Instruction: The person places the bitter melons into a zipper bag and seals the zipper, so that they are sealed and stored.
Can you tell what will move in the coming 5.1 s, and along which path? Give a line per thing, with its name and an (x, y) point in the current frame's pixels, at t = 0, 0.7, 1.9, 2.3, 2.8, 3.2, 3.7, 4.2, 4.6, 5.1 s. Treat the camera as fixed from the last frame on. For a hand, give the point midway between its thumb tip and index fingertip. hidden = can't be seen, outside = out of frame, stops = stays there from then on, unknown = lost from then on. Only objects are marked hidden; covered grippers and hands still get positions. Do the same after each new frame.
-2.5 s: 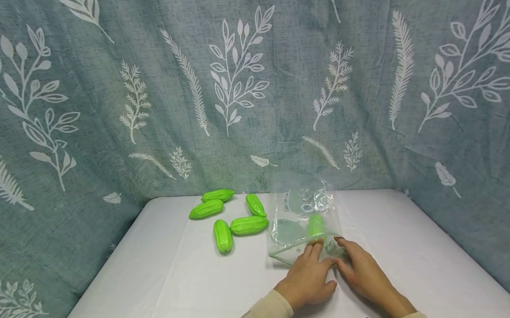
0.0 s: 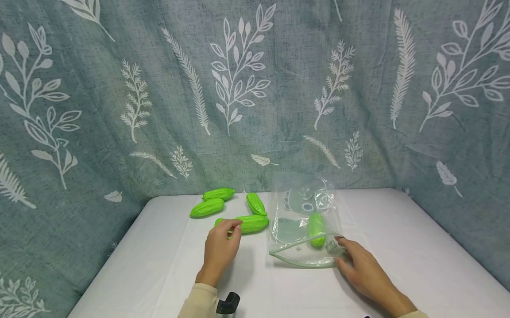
green bitter melon: (222, 231) (222, 231) (223, 233) (223, 234) (223, 233) (220, 231) (221, 226) (226, 225) (230, 226) (239, 227)
left hand: (248, 222) (231, 219) (233, 231) (232, 233) (230, 233) (227, 229) (227, 225) (231, 223) (235, 223) (245, 225)

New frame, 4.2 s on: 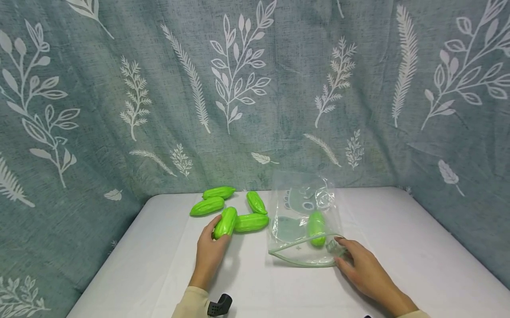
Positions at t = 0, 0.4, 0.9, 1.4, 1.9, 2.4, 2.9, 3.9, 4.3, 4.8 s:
green bitter melon: (226, 223) (230, 225) (239, 226) (248, 229) (259, 232) (265, 234) (275, 238) (291, 254) (297, 258) (300, 261)
left hand: (231, 222) (235, 222) (245, 224) (254, 227) (262, 232) (267, 232) (277, 237) (291, 252) (300, 260) (306, 265)

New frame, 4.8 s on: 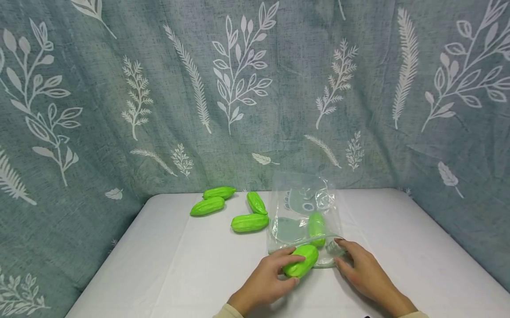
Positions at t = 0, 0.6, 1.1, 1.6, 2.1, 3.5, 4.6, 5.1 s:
green bitter melon: (300, 261) (305, 265) (304, 263) (307, 261) (306, 259) (305, 254) (303, 246) (303, 243)
left hand: (306, 266) (309, 268) (310, 265) (314, 263) (314, 261) (317, 276) (315, 270) (315, 265)

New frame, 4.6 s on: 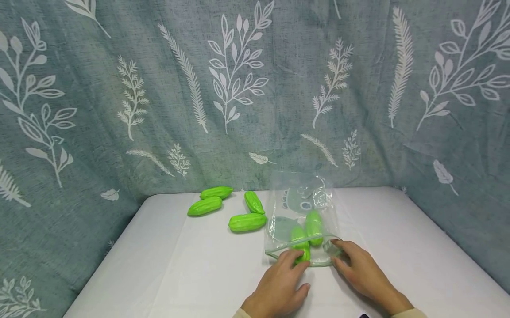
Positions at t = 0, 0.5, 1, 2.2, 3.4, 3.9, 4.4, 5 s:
green bitter melon: (300, 245) (300, 242) (299, 239) (298, 234) (297, 229) stops
left hand: (312, 268) (313, 264) (313, 260) (317, 272) (319, 262) (318, 260) (320, 261) (300, 246)

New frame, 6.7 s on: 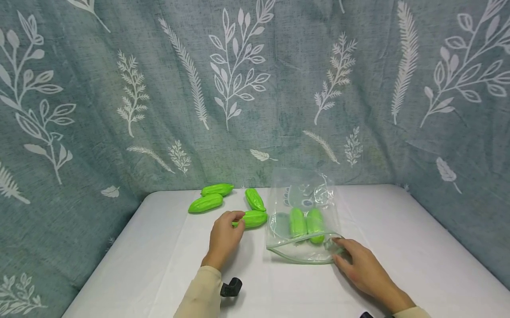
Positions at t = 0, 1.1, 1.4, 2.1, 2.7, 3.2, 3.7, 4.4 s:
green bitter melon: (249, 219) (249, 219) (249, 219) (251, 222) (250, 224) (250, 227) (253, 230) (258, 229)
left hand: (251, 215) (248, 213) (247, 214) (250, 219) (250, 222) (251, 226) (254, 231) (259, 230)

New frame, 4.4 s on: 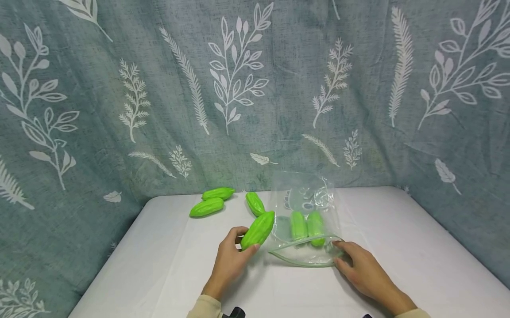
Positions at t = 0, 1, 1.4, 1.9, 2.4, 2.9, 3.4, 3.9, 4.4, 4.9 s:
green bitter melon: (258, 231) (266, 234) (271, 236) (275, 239) (287, 251) (297, 262) (300, 263) (303, 264) stops
left hand: (260, 233) (268, 231) (273, 235) (278, 239) (288, 250) (297, 262) (301, 263) (304, 265) (305, 266) (309, 268)

